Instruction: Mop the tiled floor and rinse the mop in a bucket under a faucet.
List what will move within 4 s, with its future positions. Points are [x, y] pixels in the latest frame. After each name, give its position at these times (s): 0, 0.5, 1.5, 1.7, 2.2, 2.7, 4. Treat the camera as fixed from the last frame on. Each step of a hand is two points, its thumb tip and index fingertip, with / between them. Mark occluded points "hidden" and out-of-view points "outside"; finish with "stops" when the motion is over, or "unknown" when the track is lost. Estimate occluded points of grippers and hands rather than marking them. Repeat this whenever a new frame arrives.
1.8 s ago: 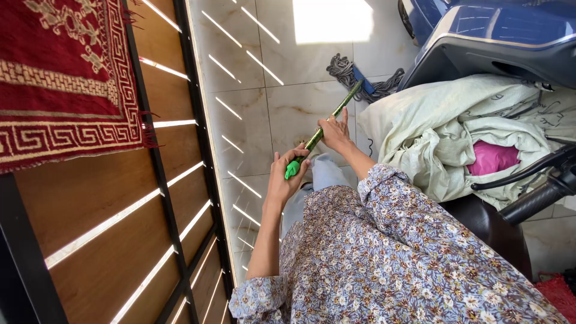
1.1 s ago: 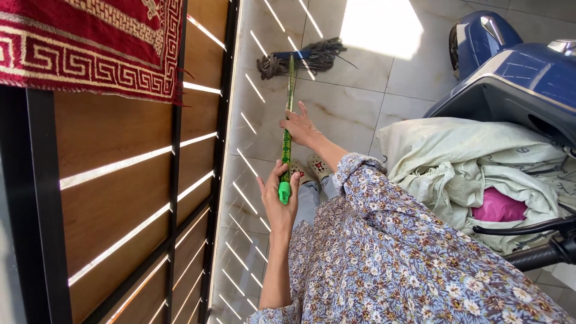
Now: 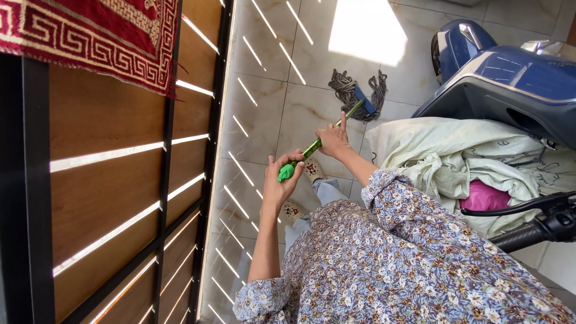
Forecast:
green-handled string mop: [335, 126] [278, 129] [298, 109] [311, 123] [276, 145] [263, 127] [240, 123]
left hand: [302, 163]/[301, 157] [258, 189]/[256, 182] [287, 169]/[283, 162] [291, 180]/[289, 174] [263, 215]/[260, 208] [271, 194]/[263, 186] [258, 181]/[252, 171]
right hand: [319, 144]/[321, 139] [276, 149]/[274, 147] [299, 133]/[296, 124] [308, 148]/[306, 138] [276, 170]/[273, 166] [273, 149]/[268, 148] [258, 146]/[251, 143]

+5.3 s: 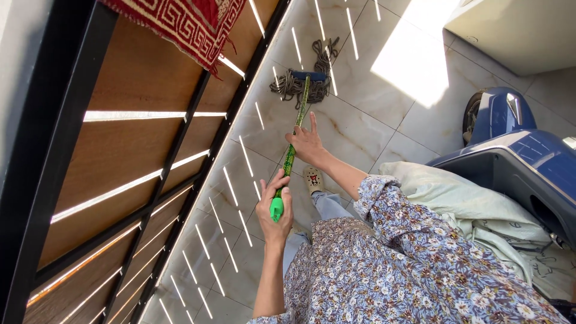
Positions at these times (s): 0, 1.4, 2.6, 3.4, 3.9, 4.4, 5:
green-handled string mop: [298, 124] [336, 165] [284, 187] [289, 159] [265, 162] [222, 193] [252, 148]
left hand: [287, 188]/[288, 179] [294, 223]/[296, 214] [259, 269]/[259, 255] [265, 233]/[264, 221] [244, 235]/[241, 223] [192, 281]/[191, 269] [241, 231]/[237, 218]
right hand: [294, 148]/[292, 142] [311, 174]/[315, 173] [284, 200]/[279, 193] [288, 176]/[283, 167] [267, 173]/[263, 169] [226, 210]/[223, 201] [264, 170]/[256, 162]

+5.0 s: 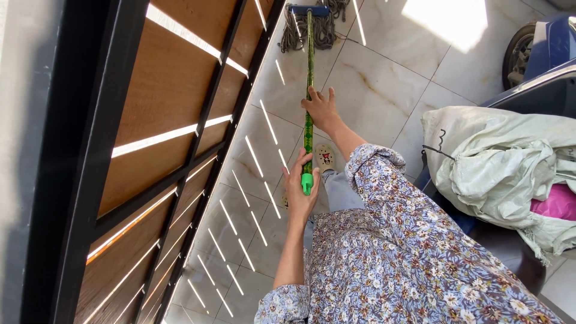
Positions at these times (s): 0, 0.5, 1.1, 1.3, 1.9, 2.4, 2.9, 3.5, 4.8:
green-handled string mop: [311, 79] [296, 116] [293, 183] [304, 176] [342, 107] [338, 65] [356, 98] [446, 121] [345, 129]
left hand: [316, 169]/[310, 155] [300, 210]/[294, 194] [294, 275]/[289, 263] [301, 266]/[296, 254] [340, 192]/[337, 180] [348, 150]/[343, 136] [346, 181]/[344, 169] [420, 171]/[422, 158] [377, 213]/[367, 197]
right hand: [314, 115]/[305, 107] [298, 145]/[291, 138] [294, 193]/[287, 187] [300, 186]/[295, 182] [327, 135]/[321, 125] [323, 104]/[316, 93] [328, 131]/[328, 121] [405, 139]/[409, 133] [331, 145]/[323, 138]

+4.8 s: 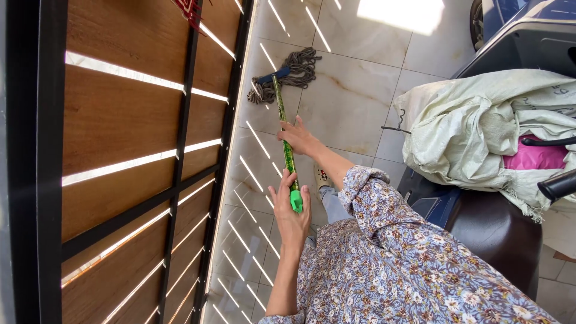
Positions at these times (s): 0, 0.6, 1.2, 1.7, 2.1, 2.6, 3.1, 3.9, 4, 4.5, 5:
green-handled string mop: [284, 124] [299, 111] [347, 144] [308, 138] [276, 143] [328, 150] [353, 180] [264, 188] [267, 188] [280, 151] [236, 124]
left hand: [305, 187]/[295, 175] [289, 182]/[290, 169] [315, 196]/[320, 186] [284, 206]/[284, 195] [267, 218]/[266, 208] [291, 208]/[295, 201] [309, 217]/[314, 215] [247, 268]/[247, 258] [245, 266]/[246, 256] [258, 225]/[257, 211] [224, 197]/[222, 184]
right hand: [289, 144]/[281, 139] [295, 138]/[292, 129] [334, 160]/[336, 150] [300, 157]/[297, 149] [278, 166]/[271, 158] [314, 169]/[314, 158] [333, 184]/[337, 178] [266, 199]/[262, 192] [269, 199]/[265, 192] [285, 164]/[280, 157] [245, 143]/[243, 138]

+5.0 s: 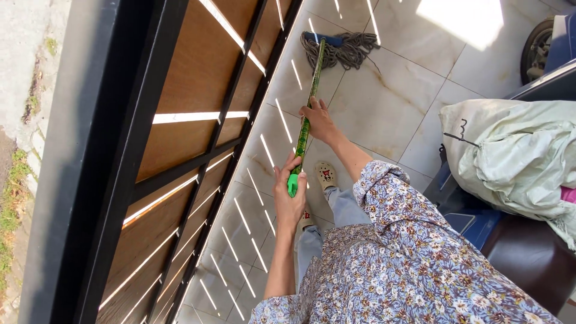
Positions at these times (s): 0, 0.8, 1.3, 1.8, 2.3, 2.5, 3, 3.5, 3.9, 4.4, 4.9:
green-handled string mop: [312, 95] [263, 210] [266, 212] [265, 190] [273, 169] [283, 153] [293, 132] [316, 86] [345, 17] outside outside
left hand: [302, 173]/[301, 158] [246, 293]/[247, 282] [245, 306]/[253, 292] [238, 288]/[249, 276] [252, 270]/[258, 259] [266, 248]/[271, 240] [294, 214]/[284, 201] [295, 113]/[289, 87] [318, 57]/[311, 34] [324, 31]/[319, 10] [332, 26]/[327, 7]
right hand: [302, 118]/[301, 113] [267, 209]/[263, 204] [268, 214]/[263, 208] [265, 204]/[264, 195] [275, 189]/[270, 180] [286, 175]/[283, 166] [292, 149]/[289, 144] [314, 78]/[306, 85] [337, 14]/[342, 16] outside outside

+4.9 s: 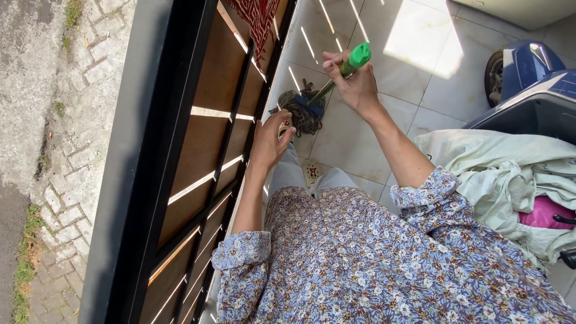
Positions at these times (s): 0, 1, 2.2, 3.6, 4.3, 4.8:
green-handled string mop: [328, 87] [334, 90] [366, 91] [368, 98] [299, 155] [274, 227]
left hand: [293, 129]/[288, 114] [288, 118]/[284, 104] [327, 105]/[326, 92] [312, 150]/[309, 127] [299, 214]/[292, 214] [263, 284]/[262, 290]
right hand: [326, 64]/[326, 63] [330, 57]/[334, 64] [372, 70]/[377, 71] [365, 82]/[367, 87] [284, 171]/[290, 161] [262, 232]/[267, 223]

